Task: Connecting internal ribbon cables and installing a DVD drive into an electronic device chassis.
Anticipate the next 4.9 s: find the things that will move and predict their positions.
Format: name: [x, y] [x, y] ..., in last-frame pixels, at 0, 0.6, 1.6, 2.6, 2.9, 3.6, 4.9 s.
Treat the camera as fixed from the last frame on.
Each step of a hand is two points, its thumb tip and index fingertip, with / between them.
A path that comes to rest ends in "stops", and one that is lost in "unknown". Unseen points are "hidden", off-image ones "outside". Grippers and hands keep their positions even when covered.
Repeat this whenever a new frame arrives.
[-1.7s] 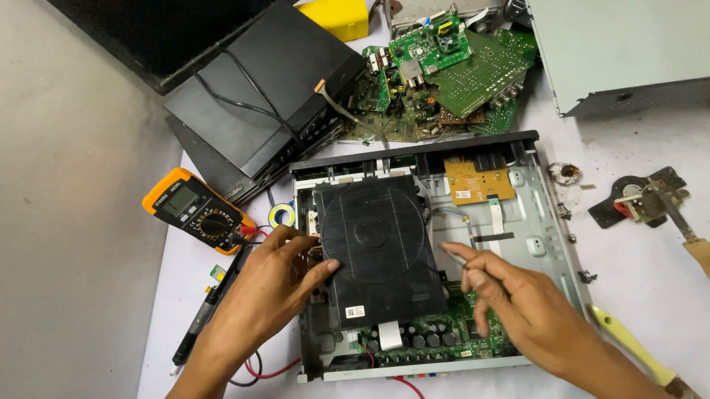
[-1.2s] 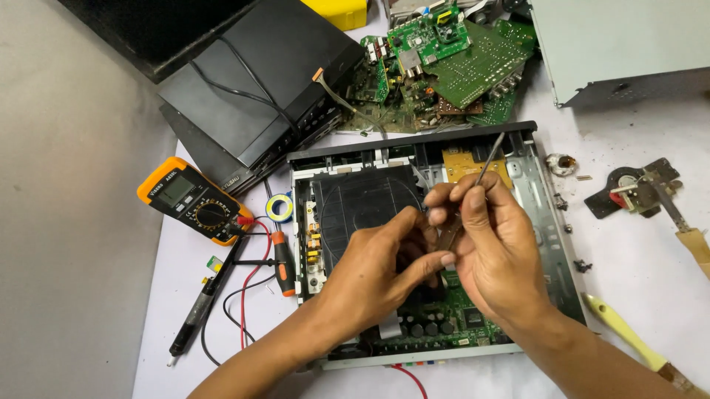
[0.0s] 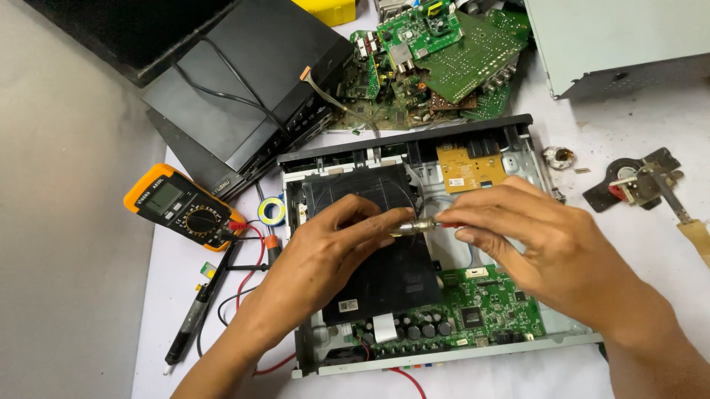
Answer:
black DVD drive: [375, 250] [375, 250] [373, 244] [387, 200] [386, 206] [366, 199] [374, 200]
clear-handled screwdriver with red collar: [435, 225] [464, 233] [445, 233] [495, 205] [496, 204] [508, 189] [501, 191]
left hand: [387, 239]/[409, 210] [407, 259]/[415, 221] [334, 232]/[312, 183] [370, 237]/[347, 158] [350, 232]/[357, 193] [363, 246]/[361, 202] [382, 254]/[375, 212]
right hand: [463, 243]/[445, 215] [455, 253]/[448, 218] [416, 247]/[427, 214] [457, 209]/[462, 163] [456, 210]/[458, 165] [501, 201]/[512, 173] [494, 196]/[509, 188]

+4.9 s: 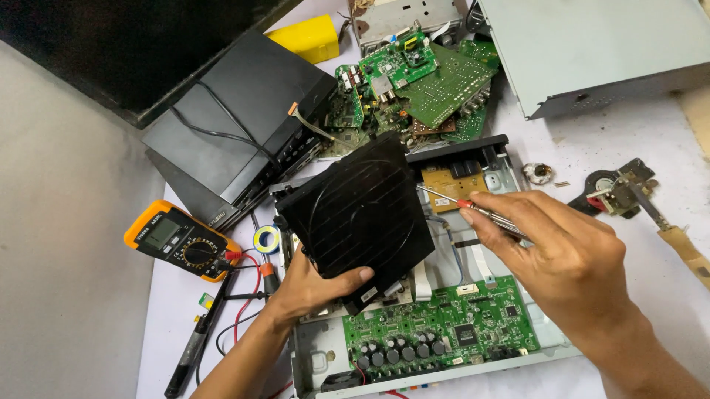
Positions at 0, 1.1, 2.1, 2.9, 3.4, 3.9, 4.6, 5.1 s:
black DVD drive: [357, 222] [371, 232] stops
left hand: [370, 272]/[364, 232] [372, 274]/[342, 228] [373, 267]/[366, 231] [369, 264]/[362, 227] [368, 263]/[364, 227] [367, 260]/[369, 223] [364, 257]/[367, 231] [363, 255]/[368, 231]
right hand: [466, 212]/[478, 205] [460, 220]/[498, 200] [459, 210]/[496, 203] [467, 219]/[487, 207] [475, 219]/[491, 194] [464, 216]/[485, 205] [470, 218]/[490, 197] [497, 206]/[471, 185]

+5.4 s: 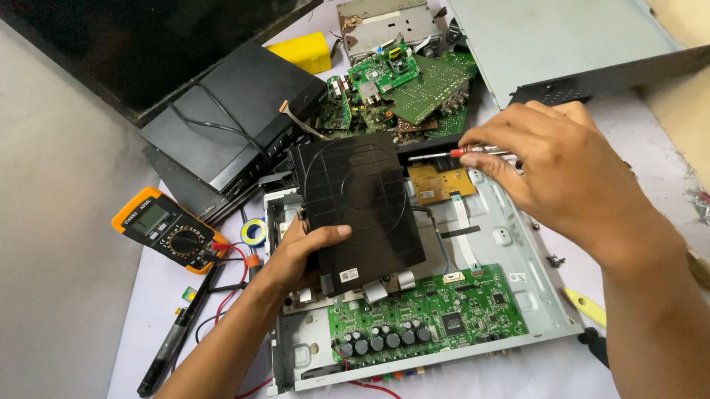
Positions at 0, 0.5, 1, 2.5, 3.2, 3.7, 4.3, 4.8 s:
clear-handled screwdriver with red collar: [464, 152] [423, 163] [419, 177] [447, 185] [551, 239] [566, 227] [353, 213] [324, 200]
right hand: [464, 170]/[461, 147] [416, 181]/[422, 168] [411, 184]/[411, 176] [441, 197]/[434, 168] [563, 251]/[552, 235] [558, 234]/[557, 221] [366, 230]/[355, 200] [337, 212]/[326, 188]

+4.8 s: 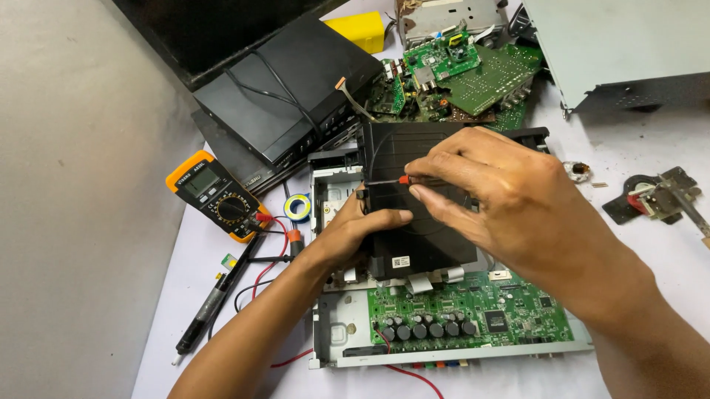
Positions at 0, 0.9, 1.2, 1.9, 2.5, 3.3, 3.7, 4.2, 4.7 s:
black DVD drive: [415, 202] [411, 214] [410, 216] [410, 214] [412, 212] [412, 210] [411, 208] [413, 201] [416, 196]
clear-handled screwdriver with red collar: [407, 181] [378, 181] [369, 181] [382, 171] [382, 173] [382, 176] [386, 172] [391, 171] [423, 131]
right hand: [419, 195]/[411, 168] [416, 163]/[407, 182] [383, 174]/[414, 176] [390, 179]/[399, 154] [431, 158]/[395, 169] [418, 164]/[407, 165] [393, 188]/[409, 161] [393, 173]/[418, 160] [423, 162]/[424, 134]

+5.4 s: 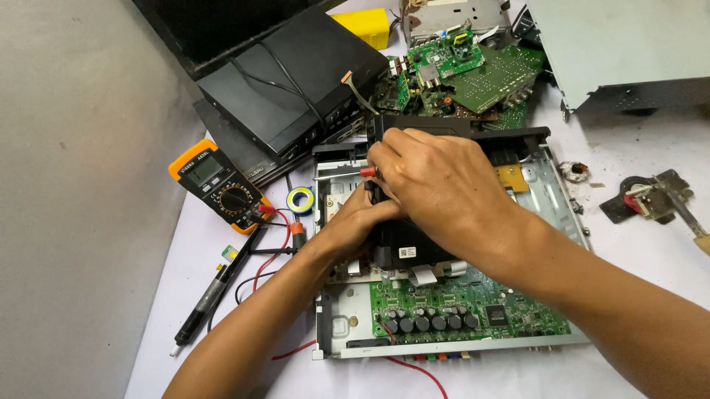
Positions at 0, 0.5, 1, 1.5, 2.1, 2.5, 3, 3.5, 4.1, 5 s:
black DVD drive: [422, 211] [418, 217] [419, 190] [396, 171] [405, 172] [408, 171] [409, 172] [409, 172] [415, 177] [417, 171]
clear-handled screwdriver with red collar: [365, 172] [363, 180] [495, 177] [617, 246] [621, 246] [499, 254] [504, 246] [502, 246] [509, 252] [524, 245]
left hand: [412, 209]/[400, 203] [408, 208]/[396, 206] [407, 203]/[413, 187] [381, 180]/[383, 168] [384, 174]/[375, 172] [389, 175]/[381, 165] [393, 182]/[380, 156] [393, 183]/[381, 161] [400, 193]/[390, 172] [412, 203]/[388, 164]
right hand: [403, 171]/[393, 172] [408, 166]/[394, 180] [488, 190]/[493, 174] [608, 254]/[616, 257] [609, 252]/[593, 241] [510, 273]/[481, 231] [508, 257]/[481, 223] [506, 259]/[483, 225] [484, 250]/[484, 276] [500, 237]/[506, 268]

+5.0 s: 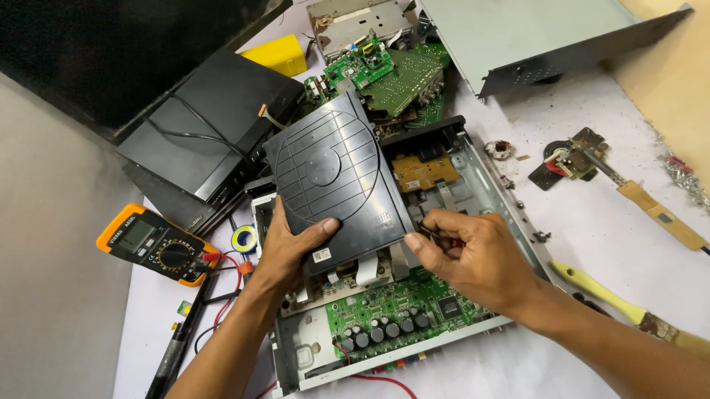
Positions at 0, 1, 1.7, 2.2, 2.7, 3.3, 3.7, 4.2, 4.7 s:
black DVD drive: [336, 186] [335, 207] [329, 222] [327, 228] [335, 226] [359, 214] [350, 201] [358, 199] [371, 205]
clear-handled screwdriver with red collar: [439, 237] [442, 155] [426, 164] [428, 165] [432, 161] [445, 155] [457, 166] [461, 166] [463, 166]
left hand: [335, 219]/[309, 186] [287, 211]/[308, 200] [276, 206]/[300, 197] [277, 215]/[297, 206] [264, 238]/[284, 216] [293, 221]/[303, 211] [305, 212]/[292, 179] [310, 219]/[295, 175] [297, 209]/[315, 182]
right hand: [414, 235]/[432, 262] [455, 170]/[433, 152] [411, 182]/[417, 156] [411, 184]/[419, 157] [423, 171]/[431, 181] [419, 157]/[416, 158] [420, 157]/[421, 135] [422, 177]/[420, 155] [423, 169]/[419, 153]

